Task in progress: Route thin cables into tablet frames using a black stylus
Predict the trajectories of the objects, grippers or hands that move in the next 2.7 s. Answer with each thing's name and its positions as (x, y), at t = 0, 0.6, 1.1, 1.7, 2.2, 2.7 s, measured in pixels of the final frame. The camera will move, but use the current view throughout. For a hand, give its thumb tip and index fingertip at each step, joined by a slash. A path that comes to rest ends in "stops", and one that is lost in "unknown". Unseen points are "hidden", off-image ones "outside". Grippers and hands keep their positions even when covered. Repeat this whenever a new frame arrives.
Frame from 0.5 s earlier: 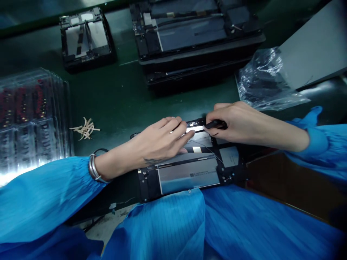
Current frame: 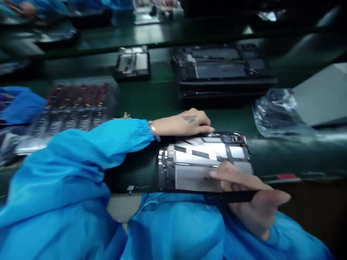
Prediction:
black tablet frame with screen: (205, 165) (203, 161) (221, 153) (263, 122) (234, 136) (206, 150)
black stylus: (244, 195) (240, 181) (297, 178) (334, 161) (292, 149) (308, 189)
left hand: (216, 128)/(206, 135) (207, 126)/(205, 130) (208, 114)/(212, 104) (219, 105)/(189, 131) (196, 112)/(186, 130) (205, 118)/(198, 109)
right hand: (303, 203)/(218, 177) (218, 169)/(221, 153) (263, 175)/(249, 169) (288, 135)/(284, 132) (258, 134)/(247, 127) (256, 182)/(251, 167)

